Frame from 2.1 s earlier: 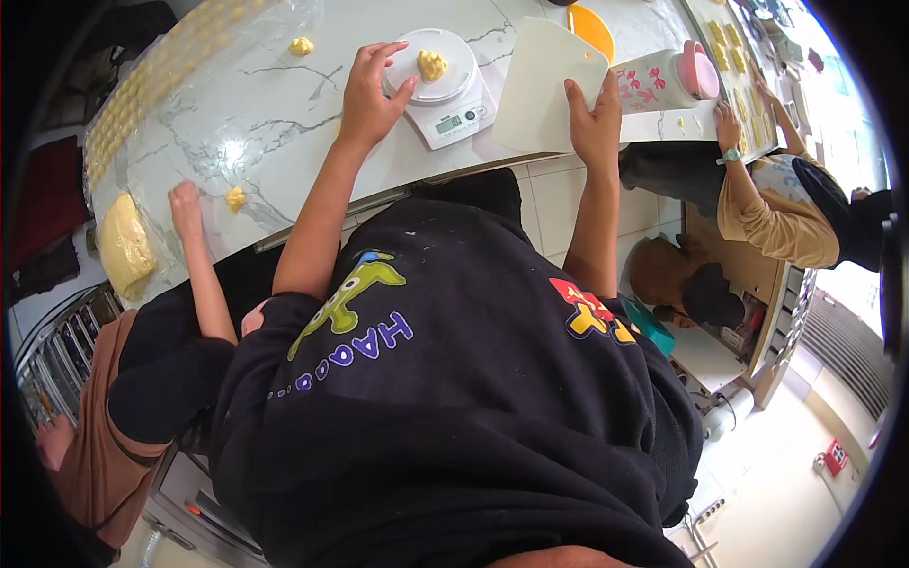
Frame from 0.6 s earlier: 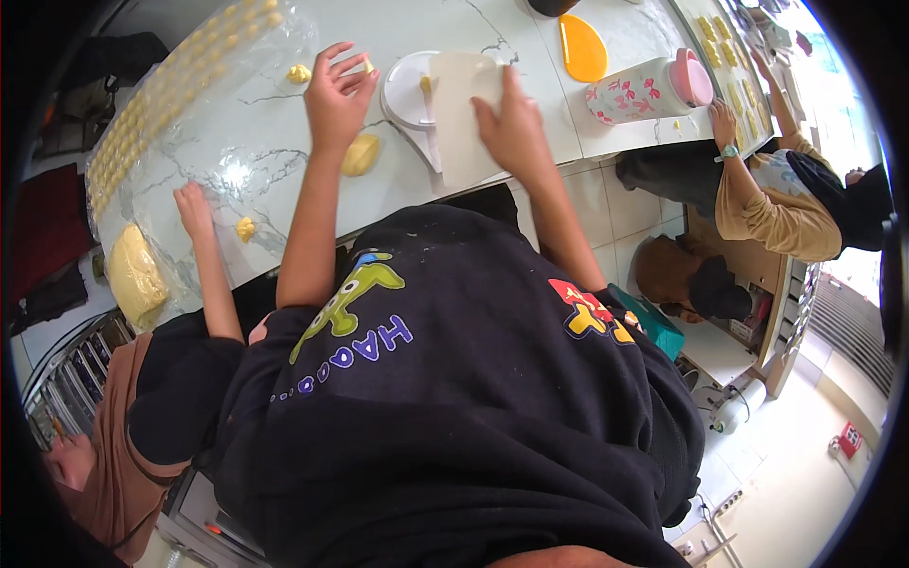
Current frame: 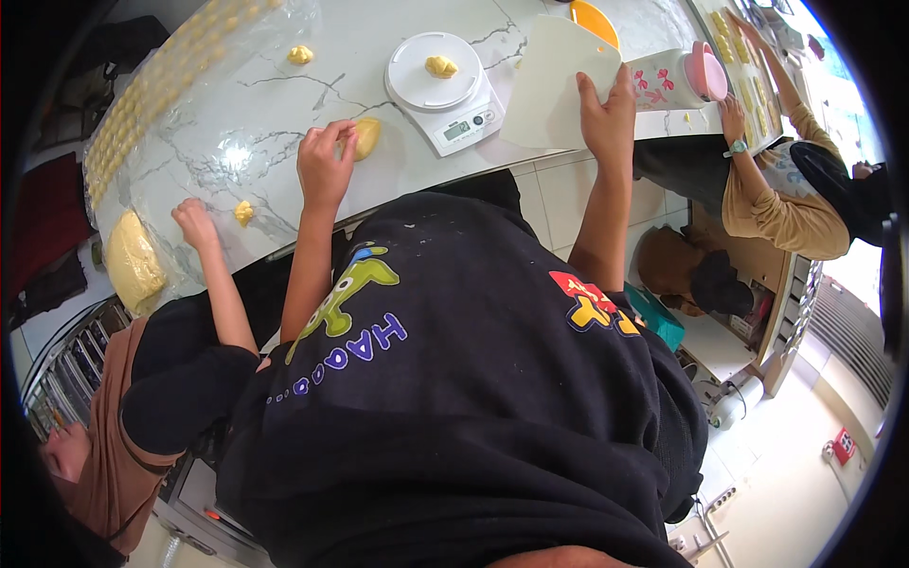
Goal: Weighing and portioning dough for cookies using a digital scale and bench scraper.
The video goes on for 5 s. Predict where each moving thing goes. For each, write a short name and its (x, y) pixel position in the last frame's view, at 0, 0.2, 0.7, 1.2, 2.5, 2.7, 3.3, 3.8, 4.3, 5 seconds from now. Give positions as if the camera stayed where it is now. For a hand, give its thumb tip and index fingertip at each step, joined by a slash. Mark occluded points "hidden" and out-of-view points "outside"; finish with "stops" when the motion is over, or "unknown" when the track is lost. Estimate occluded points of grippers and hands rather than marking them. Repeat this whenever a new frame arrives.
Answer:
white plastic bench scraper: (551, 82) (586, 95) (602, 123) (583, 94) (512, 87) (494, 88) (456, 81) (460, 105) (536, 79) (571, 99)
left hand: (357, 136)/(352, 118) (369, 116)/(361, 94) (518, 56)/(531, 52) (434, 59)/(438, 48) (453, 68)/(439, 56) (453, 58)/(442, 50) (432, 56)/(421, 43) (415, 59)/(401, 41) (347, 129)/(338, 111) (398, 70)/(396, 39)
right hand: (582, 71)/(593, 63) (614, 86)/(633, 72) (635, 118)/(651, 107) (615, 89)/(629, 75) (534, 72)/(551, 62) (514, 72)/(534, 58) (467, 71)/(489, 51) (474, 82)/(494, 63) (555, 65)/(573, 56) (599, 88)/(614, 74)

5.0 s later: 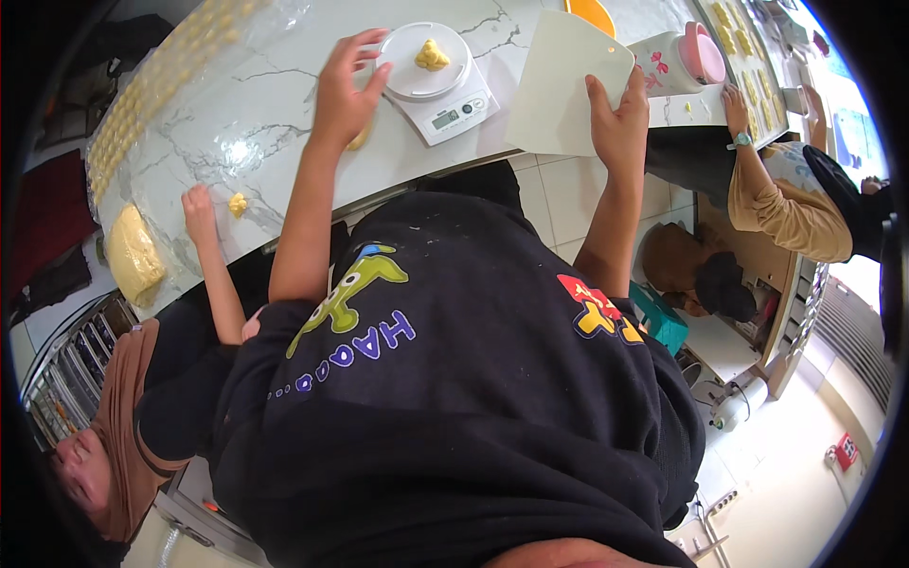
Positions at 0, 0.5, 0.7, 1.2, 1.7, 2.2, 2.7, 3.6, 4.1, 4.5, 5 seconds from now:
white plastic bench scraper: (562, 85) (555, 96) (547, 89) (511, 86) (447, 78) (473, 90) (542, 83) (548, 97) (422, 93) (339, 142) (346, 124)
small yellow dough portion: (432, 55) (434, 55) hidden hidden hidden (426, 57) (426, 57) (348, 33) (240, 116) stops
larger yellow dough lump: (359, 138) (359, 138) (359, 138) (359, 138) (359, 138) (359, 138) (359, 138) (359, 138) (359, 138) (325, 152) hidden
left hand: (385, 61)/(382, 31) (438, 54)/(448, 39) (443, 61)/(450, 48) (442, 53)/(431, 46) (420, 53)/(403, 47) (380, 57)/(365, 45) (353, 123)/(344, 110) (358, 34)/(348, 25) (339, 128)/(309, 93) (349, 156)/(337, 140) (301, 133)/(294, 117)
right hand: (591, 72)/(607, 58) (581, 84)/(594, 74) (571, 77)/(584, 65) (532, 70)/(545, 55) (456, 64)/(480, 41) (485, 64)/(506, 39) (560, 66)/(574, 55) (569, 84)/(579, 67) (440, 82)/(461, 55) (355, 148)/(352, 120) (353, 107)/(361, 76)

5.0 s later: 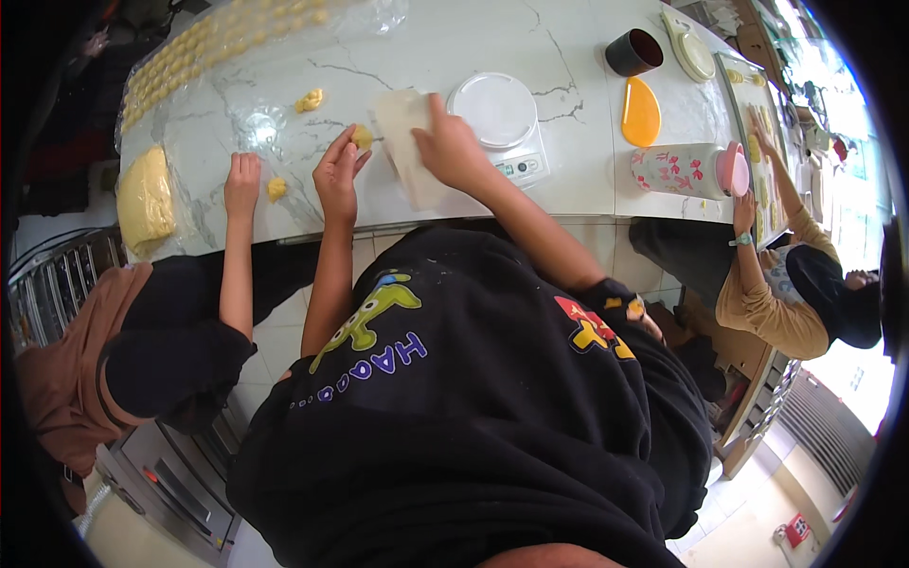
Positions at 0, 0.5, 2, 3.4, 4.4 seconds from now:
white plastic bench scraper: (406, 145) (587, 155) (564, 123) (472, 136) (592, 96)
small yellow dough portion: (361, 138) (493, 105) (496, 97) stops
left hand: (359, 139)/(356, 121) (494, 98)/(500, 91) (407, 166)/(408, 136) (397, 129)/(389, 105) (397, 163)/(397, 132)
right hand: (418, 131)/(433, 104) (610, 156)/(633, 142) (589, 120)/(603, 103) (490, 126)/(514, 96) (615, 92)/(626, 75)

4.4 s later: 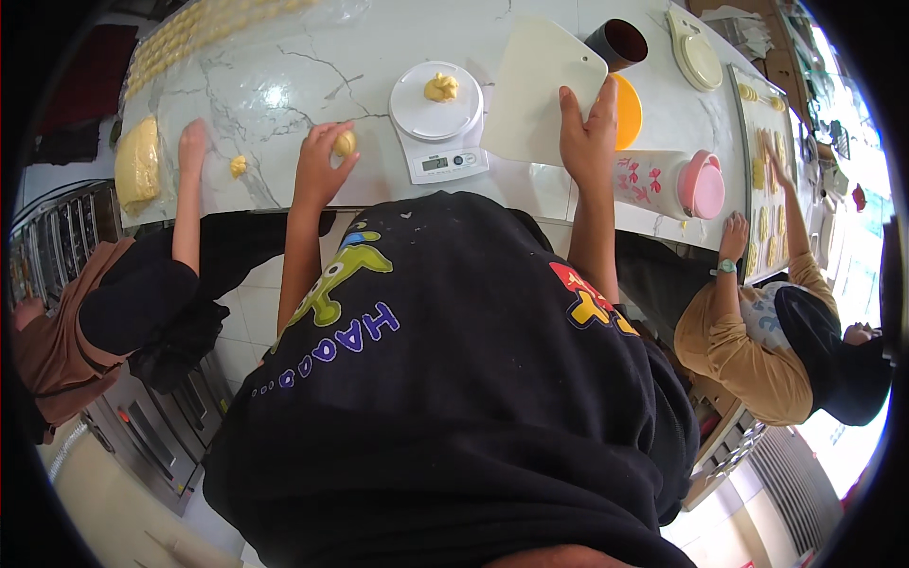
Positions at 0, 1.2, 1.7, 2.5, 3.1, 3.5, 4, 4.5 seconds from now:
white plastic bench scraper: (540, 91) (517, 89) (470, 107) (442, 102) (533, 96) (539, 93) (535, 94) (469, 112)
left hand: (351, 148)/(352, 119) (440, 77)/(449, 54) (434, 79)/(440, 65) (427, 83)/(401, 60) (354, 142)/(345, 117) (365, 135)/(359, 106) (440, 92)/(453, 80) (428, 78)/(426, 72)
right hand: (566, 87)/(586, 70) (544, 84)/(563, 63) (485, 91)/(506, 72) (450, 88)/(472, 62) (567, 82)/(583, 71) (572, 85)/(588, 77) (565, 88)/(588, 72) (487, 94)/(512, 71)

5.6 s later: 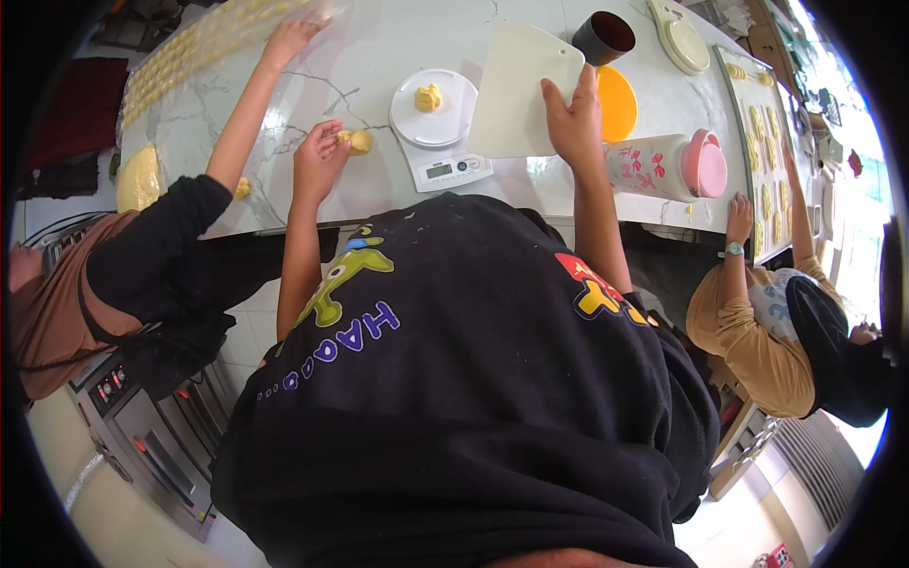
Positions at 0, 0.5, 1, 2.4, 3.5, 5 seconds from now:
white plastic bench scraper: (521, 91) (527, 90) (518, 97) (447, 120) (525, 101) hidden
larger yellow dough lump: (359, 141) (359, 141) (359, 141) (359, 141) (359, 141) (335, 185)
small yellow dough portion: (428, 98) (428, 98) (434, 98) hidden (276, 128) (276, 128)
left hand: (348, 138)/(339, 119) (374, 139)/(360, 106) (431, 102)/(435, 78) (418, 96)/(407, 79) (368, 123)/(354, 93) (345, 165)/(340, 152)
right hand: (545, 77)/(563, 66) (551, 77)/(569, 63) (539, 85)/(556, 69) (460, 98)/(478, 76) (553, 90)/(568, 77) (344, 170)/(341, 139)

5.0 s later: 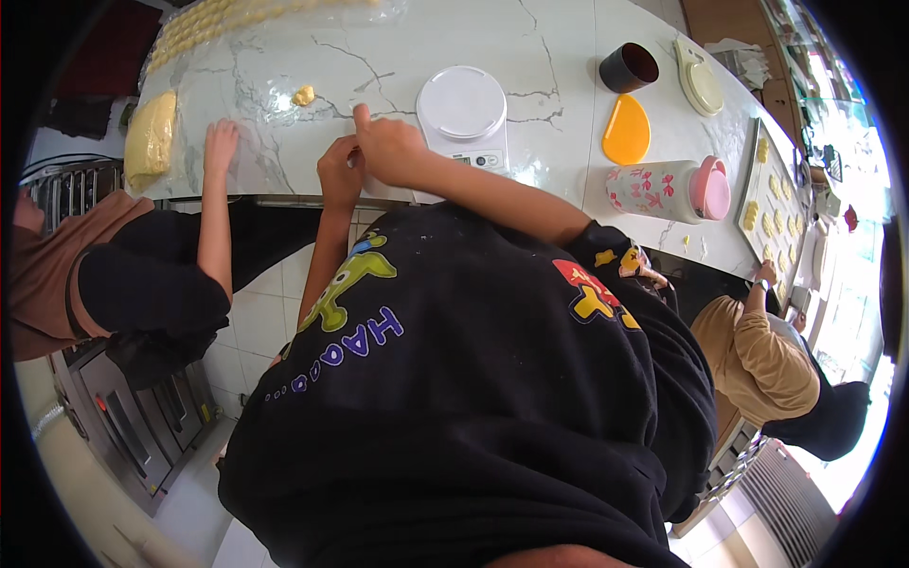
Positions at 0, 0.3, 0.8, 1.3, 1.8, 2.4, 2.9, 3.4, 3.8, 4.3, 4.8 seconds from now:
white plastic bench scraper: hidden (368, 133) (537, 88) (540, 84) (461, 92) (518, 86) (560, 85) (558, 101) (558, 102) (481, 93) (391, 107)
larger yellow dough lump: (354, 158) (360, 147) (371, 128) (375, 131) (387, 123) hidden hidden hidden hidden (391, 140) hidden
small yellow dough portion: hidden (343, 122) (462, 94) stops
left hand: (363, 144)/(361, 130) (342, 121)/(336, 111) (454, 92)/(457, 74) (356, 137)/(387, 106) (389, 123)/(384, 106) (372, 147)/(365, 140) (437, 88)/(439, 67) (450, 89)/(436, 53) (433, 93)/(430, 65) (370, 149)/(392, 126) (384, 155)/(388, 133)
right hand: (364, 145)/(368, 115) (360, 109)/(370, 76) (563, 76)/(575, 67) (571, 75)/(585, 67) (480, 73)/(497, 50) (360, 139)/(363, 107) (589, 70)/(616, 61) (588, 84)/(611, 72) (591, 84)/(614, 66) (496, 73)/(525, 52) (402, 110)/(417, 80)

